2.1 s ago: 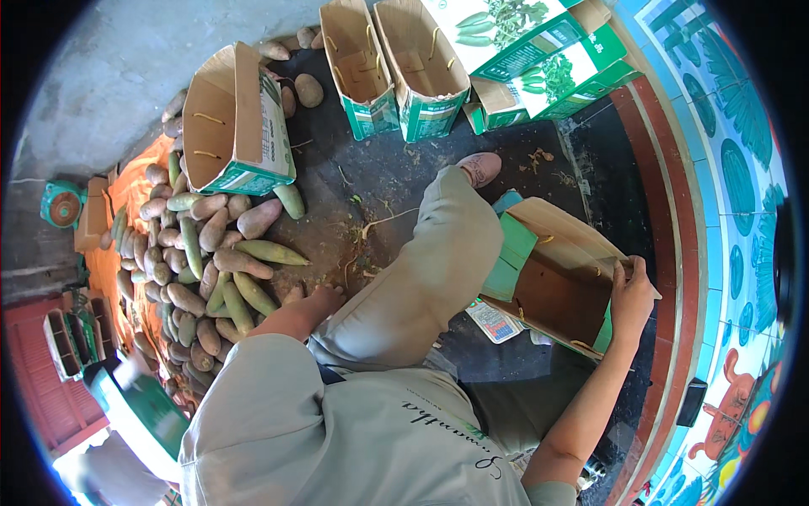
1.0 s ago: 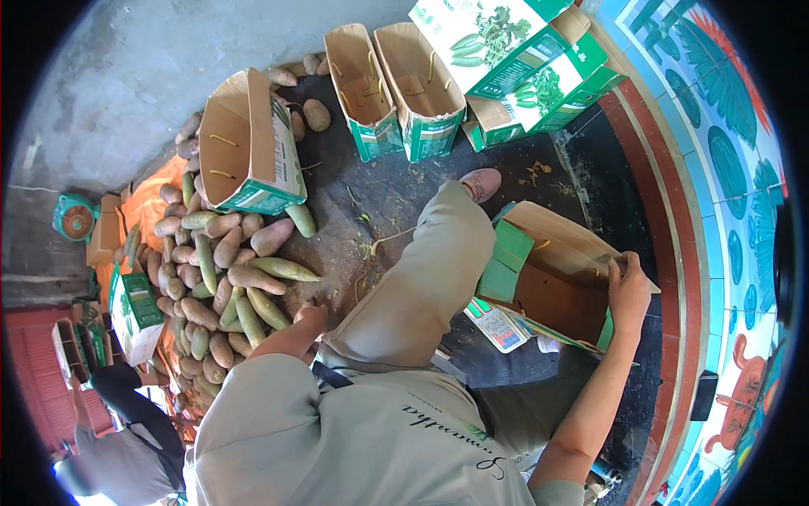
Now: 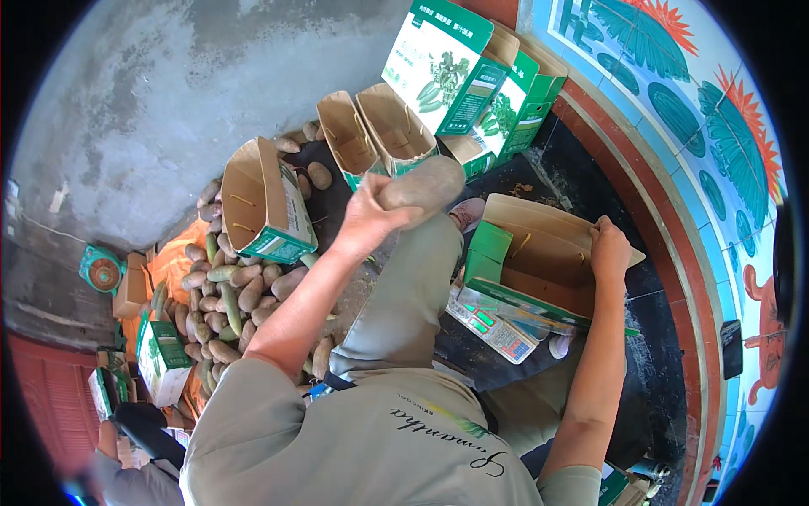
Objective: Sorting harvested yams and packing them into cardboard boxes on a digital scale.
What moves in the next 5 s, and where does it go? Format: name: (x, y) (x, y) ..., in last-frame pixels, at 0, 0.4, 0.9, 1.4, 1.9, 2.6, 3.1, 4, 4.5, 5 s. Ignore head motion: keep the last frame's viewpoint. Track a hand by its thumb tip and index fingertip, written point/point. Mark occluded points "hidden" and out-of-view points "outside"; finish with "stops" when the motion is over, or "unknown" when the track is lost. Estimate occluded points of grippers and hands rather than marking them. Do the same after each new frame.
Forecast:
open green cardboard box: (537, 262) (545, 264) (555, 262) (545, 257) stops
thick brown yam: (422, 187) (524, 224) (535, 271) hidden hidden hidden hidden hidden hidden hidden
pale brown oval yam: (322, 357) (322, 357) (322, 357) (322, 357) (322, 357) (335, 322) (344, 299) stops
left hand: (416, 212)/(395, 186) (518, 243)/(500, 207) (533, 278)/(532, 250) (461, 229)/(462, 220) (358, 287)/(356, 285) (351, 363)/(355, 354) (347, 339)/(352, 328) (381, 316)/(377, 299) (382, 321)/(385, 307) (413, 326)/(409, 324)
right hand: (595, 230)/(602, 230) (597, 227)/(605, 228) (599, 227)/(607, 227) (600, 226)/(607, 226) (601, 231)/(608, 232) (595, 233)/(600, 218) (597, 236)/(601, 220) (595, 238)/(598, 221) (592, 238)/(595, 220) (588, 237)/(592, 216)

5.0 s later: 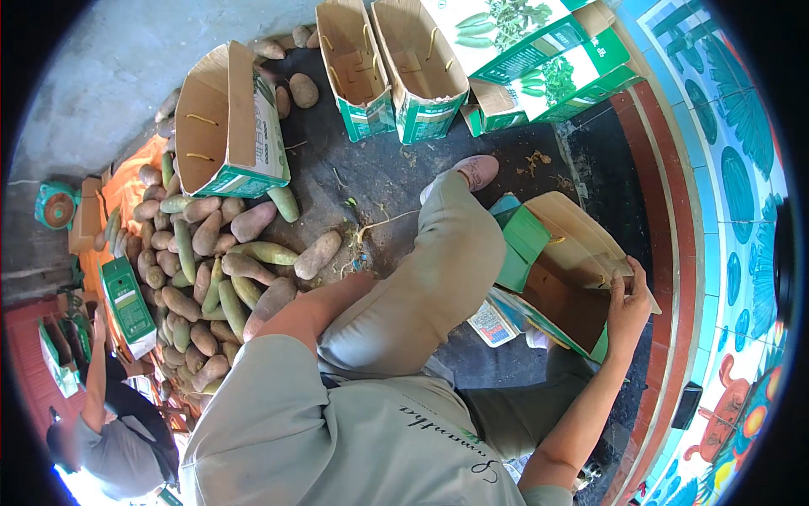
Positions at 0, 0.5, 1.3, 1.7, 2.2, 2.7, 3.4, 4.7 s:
green yam with long root: hidden hidden (419, 134) (550, 245) (534, 263) stops
pale brown oval yam: (317, 254) (317, 254) (317, 254) (317, 254) (317, 254) (317, 254) (323, 250) (358, 237)
left hand: (385, 279)/(381, 274) (371, 283)/(363, 285) (351, 125)/(386, 128) (569, 222)/(558, 253) (581, 239)/(576, 249) (341, 195)/(339, 194) (326, 268)/(311, 246) (352, 243)/(355, 248)
right hand: (620, 273)/(632, 253) (619, 275)/(630, 257) (608, 265)/(620, 251) (618, 269)/(627, 258) (620, 270)/(628, 259) (596, 274)/(604, 261) (533, 308)/(538, 287) (531, 306)/(536, 292)

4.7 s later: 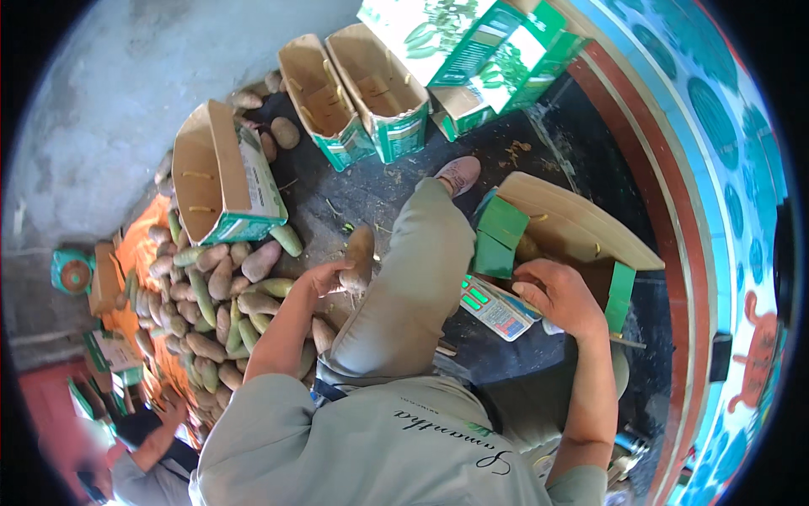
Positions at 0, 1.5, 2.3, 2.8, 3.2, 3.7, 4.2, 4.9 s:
open green cardboard box: (562, 249) (569, 271) (554, 256) (552, 250) (547, 247) (549, 248) (556, 252) (563, 276)
plump tapered brown yam: (324, 335) hidden hidden hidden (333, 351) (331, 354) (333, 318) (348, 192)
left hand: (357, 265)/(362, 270) (412, 188)/(414, 168) (334, 336)/(334, 317) (344, 344)/(345, 334) (330, 334)/(329, 332) (330, 345)/(327, 341) (335, 346)/(332, 344) (332, 210)/(322, 213)
right hand: (523, 289)/(528, 275) (511, 301)/(521, 292) (522, 291)/(528, 270) (523, 292)/(528, 265) (521, 292)/(528, 262) (521, 291)/(528, 265) (517, 293)/(527, 268) (497, 316)/(503, 308)

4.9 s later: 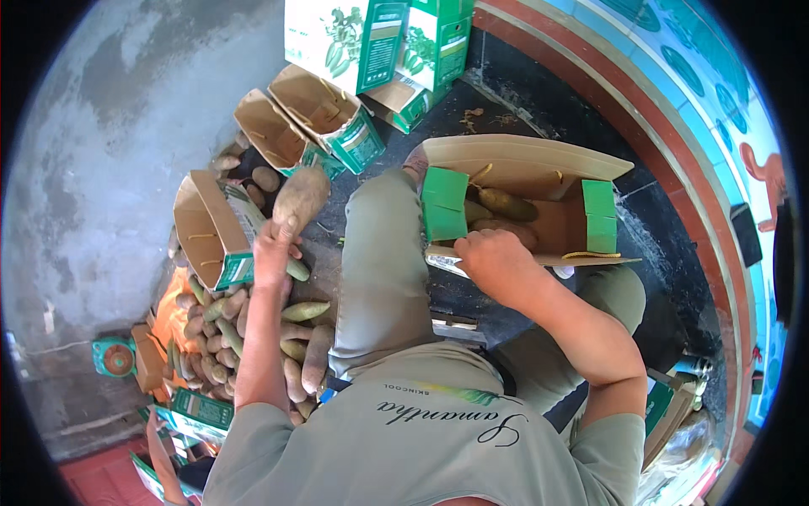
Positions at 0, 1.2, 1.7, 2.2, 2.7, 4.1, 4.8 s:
open green cardboard box: (522, 205) (522, 192) (509, 186) (508, 185) (504, 182) (511, 190) (522, 198)
plump tapered brown yam: (301, 201) (550, 217) stops
long purple yam: (316, 358) (316, 358) (324, 350) (329, 348) (327, 353) (321, 344) (296, 292)
left hand: (299, 222)/(296, 229) (320, 208)/(324, 203) (333, 347)/(319, 333) (334, 369)/(315, 352) (341, 379)/(317, 361) (329, 352)/(310, 335) (319, 280)/(315, 280)
right hand: (472, 265)/(474, 256) (481, 237)/(492, 232) (486, 233)/(497, 223) (489, 228)/(497, 215) (486, 228)/(493, 215) (480, 237)/(490, 226) (472, 257)/(482, 245)

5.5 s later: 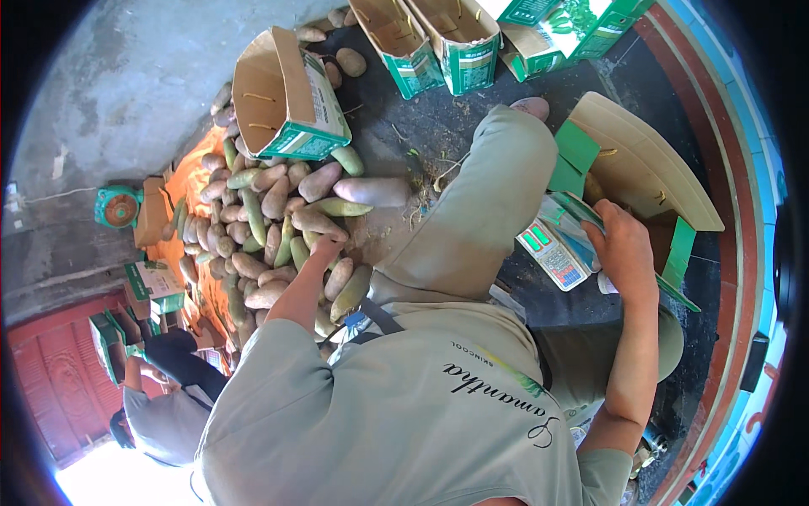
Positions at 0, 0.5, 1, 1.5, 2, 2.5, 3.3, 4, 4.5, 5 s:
slender tan yam: (338, 278) hidden hidden hidden (403, 136) (672, 194) hidden hidden hidden hidden
left hand: (350, 247)/(347, 235) (357, 277)/(360, 258) (354, 280)/(356, 263) (349, 279)/(344, 269) (360, 153)/(354, 139) (588, 143)/(580, 121) (370, 159)/(369, 156) (356, 224)/(358, 220) (358, 208)/(360, 203) (363, 203)/(365, 197)
right hand: (593, 229)/(605, 222) (596, 222)/(608, 214) (594, 224)/(608, 212) (589, 225)/(604, 211) (579, 230)/(590, 226) (574, 235)/(576, 228) (590, 217)/(602, 213) (758, 348)/(761, 327) (739, 407)/(742, 399) unknown

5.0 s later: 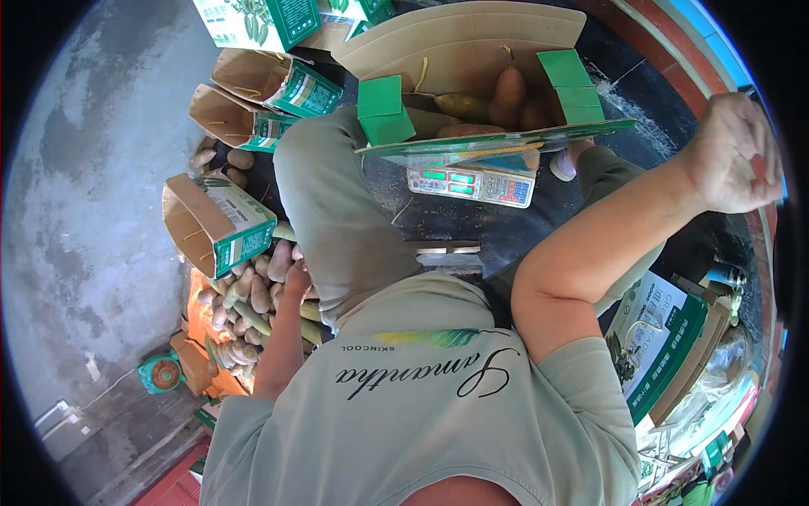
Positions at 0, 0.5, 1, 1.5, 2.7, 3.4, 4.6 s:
left hand: (314, 261)/(315, 255) (327, 261)/(326, 257) (336, 266)/(336, 264) (340, 266)/(341, 264) (345, 242)/(348, 242) (344, 234)/(347, 232) (343, 278)/(343, 270)

